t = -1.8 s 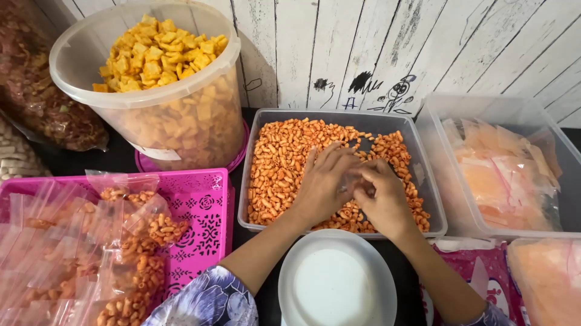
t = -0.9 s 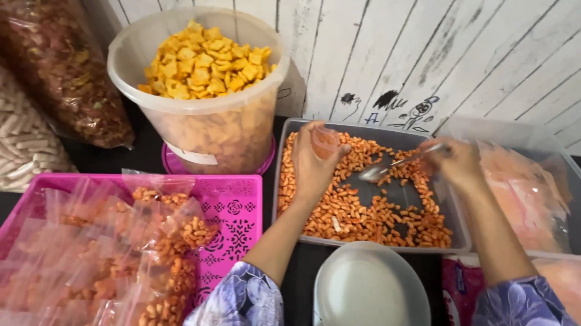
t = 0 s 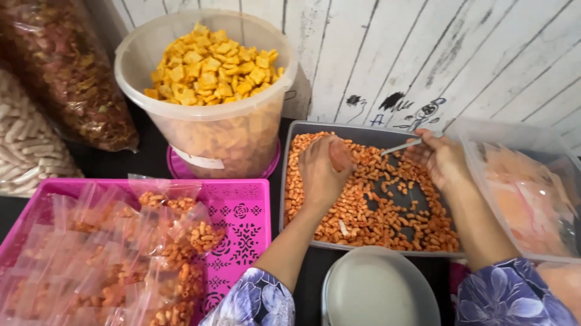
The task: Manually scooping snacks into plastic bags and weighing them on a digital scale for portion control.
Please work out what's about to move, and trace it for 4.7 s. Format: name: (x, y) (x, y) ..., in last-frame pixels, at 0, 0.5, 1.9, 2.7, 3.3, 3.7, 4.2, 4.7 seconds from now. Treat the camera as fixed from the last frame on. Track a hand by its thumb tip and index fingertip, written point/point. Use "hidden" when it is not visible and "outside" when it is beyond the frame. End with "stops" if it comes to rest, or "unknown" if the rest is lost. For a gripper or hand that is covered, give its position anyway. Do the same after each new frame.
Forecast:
metal spoon: (399, 147) (385, 140) (408, 141) (416, 137) (408, 168) (406, 159) (400, 165) (390, 184)
small clear zip bag: (340, 156) (347, 163) (342, 162) (345, 166) (350, 165) (348, 169) (356, 171) (346, 164)
left hand: (353, 164)/(337, 144) (359, 180)/(346, 155) (351, 169)/(341, 151) (361, 174)/(348, 149) (373, 175)/(358, 140) (364, 181)/(356, 153) (349, 177)/(353, 148) (350, 153)/(342, 145)
right hand: (426, 136)/(418, 133) (404, 116)/(400, 102) (445, 122)/(442, 113) (452, 116)/(452, 108) (439, 162)/(440, 157) (437, 146)/(435, 140) (435, 156)/(434, 149) (422, 181)/(424, 173)

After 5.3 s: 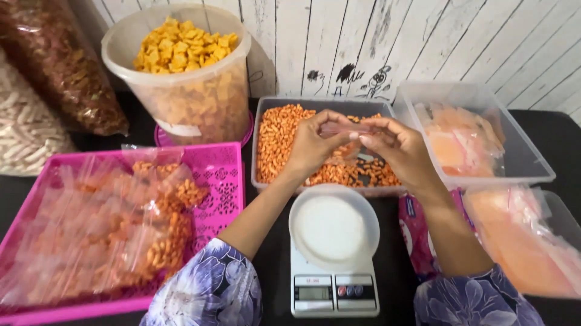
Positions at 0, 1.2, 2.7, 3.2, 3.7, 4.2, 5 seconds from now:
small clear zip bag: (345, 143) (331, 193) (332, 191) (334, 188) (345, 187) stops
left hand: (359, 139)/(352, 123) (321, 177)/(319, 161) (329, 172)/(322, 156) (327, 182)/(325, 162) (338, 178)/(337, 164) (336, 176)/(336, 162) (341, 180)/(340, 163)
right hand: (360, 140)/(363, 121) (350, 182)/(350, 170) (351, 176)/(352, 159) (360, 280)/(351, 280) (367, 295)/(346, 295) (363, 296)/(349, 298) (353, 293)/(350, 299)

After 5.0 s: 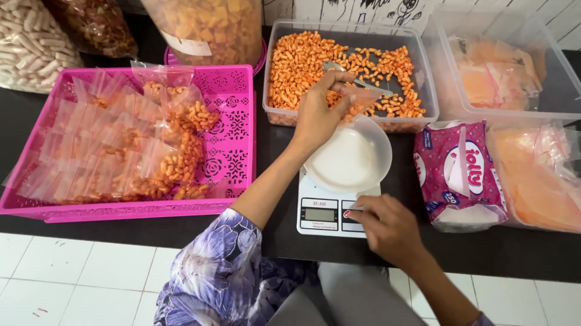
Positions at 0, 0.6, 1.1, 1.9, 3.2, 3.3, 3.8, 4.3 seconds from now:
small clear zip bag: (359, 102) (365, 102) (364, 106) (342, 112) (344, 112) (345, 112) (348, 105) (284, 88)
left hand: (354, 99)/(355, 79) (354, 96)/(357, 78) (361, 98)/(362, 77) (334, 93)/(328, 77) (346, 94)/(341, 81) (344, 96)/(339, 81) (354, 91)/(353, 85) (276, 70)/(274, 63)
right hand: (356, 210)/(352, 215) (365, 209)/(350, 216) (393, 112)/(421, 76) (359, 96)/(364, 77) (359, 92)/(362, 74) (358, 92)/(361, 75) (351, 97)/(353, 86) (290, 68)/(290, 56)

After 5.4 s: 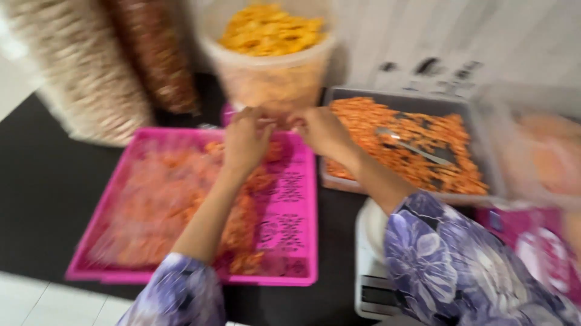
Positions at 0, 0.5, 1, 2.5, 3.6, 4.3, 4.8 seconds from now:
small clear zip bag: hidden hidden hidden outside (427, 111) (410, 130) (413, 136)
left hand: (272, 126)/(269, 117) (401, 131)/(402, 124) (550, 156)/(554, 147) (537, 147)/(540, 147) (405, 124)/(398, 116) (421, 140)/(411, 122) (430, 143)/(417, 124)
right hand: (295, 128)/(288, 124) (415, 137)/(410, 131) (580, 158)/outside outside (454, 119)/(457, 111) (413, 148)/(419, 132) (425, 141)/(422, 133)

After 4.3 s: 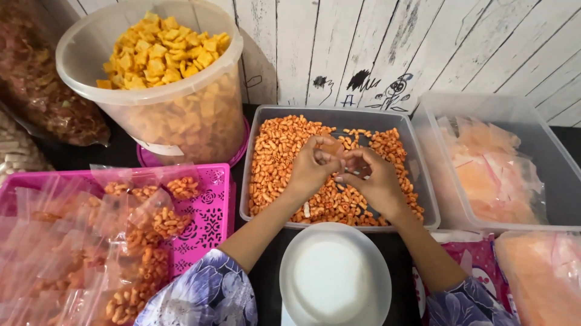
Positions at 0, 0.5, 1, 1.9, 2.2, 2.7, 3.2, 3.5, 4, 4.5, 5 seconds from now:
metal spoon: hidden hidden hidden hidden (347, 170) (356, 182) (351, 169) (360, 170) (400, 141) (370, 156) (403, 137)
small clear zip bag: (334, 154) (337, 160) (347, 163) (348, 164) (325, 146) (325, 142) (320, 140) (320, 141) (333, 157) (341, 166) (330, 156)
left hand: (345, 165)/(336, 143) (354, 168)/(341, 146) (345, 175)/(344, 148) (350, 175)/(349, 144) (340, 159)/(328, 127) (337, 156)/(330, 128) (334, 152)/(324, 124) (332, 153)/(323, 127) (340, 167)/(337, 143) (353, 185)/(347, 146) (344, 163)/(334, 128)
right hand: (337, 174)/(344, 156) (350, 165)/(346, 157) (356, 164)/(363, 161) (361, 151)/(357, 157) (366, 180)/(368, 174) (364, 178)/(365, 178) (371, 149)/(358, 160) (384, 147)/(373, 156) (437, 120)/(425, 132) (380, 145)/(381, 145) (433, 120)/(428, 123)

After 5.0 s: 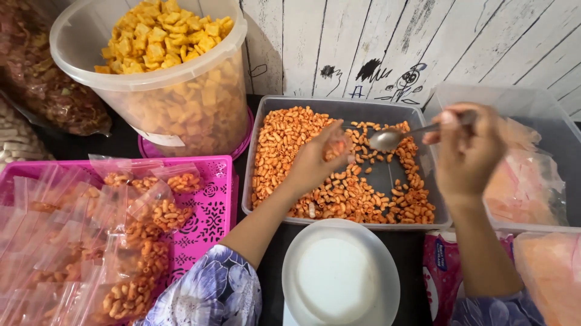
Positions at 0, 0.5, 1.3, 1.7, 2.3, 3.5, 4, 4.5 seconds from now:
metal spoon: (418, 130) (368, 167) (424, 131) (375, 158) (396, 153) (391, 149) (374, 150) (389, 147)
small clear zip bag: (338, 149) (324, 151) (340, 151) (351, 162) (346, 159) (319, 142) (339, 158) (321, 145)
left hand: (353, 158)/(342, 120) (326, 125)/(333, 109) (356, 170)/(349, 124) (371, 188)/(368, 133) (347, 173)/(355, 120) (333, 147)/(325, 110) (346, 168)/(351, 147) (337, 138)/(326, 130)
right hand: (451, 112)/(445, 115) (389, 139)/(384, 138) (464, 109)/(461, 108) (387, 146)/(386, 140) (428, 153)/(432, 147) (423, 130)/(418, 124) (399, 141)/(398, 134) (414, 135)/(419, 124)

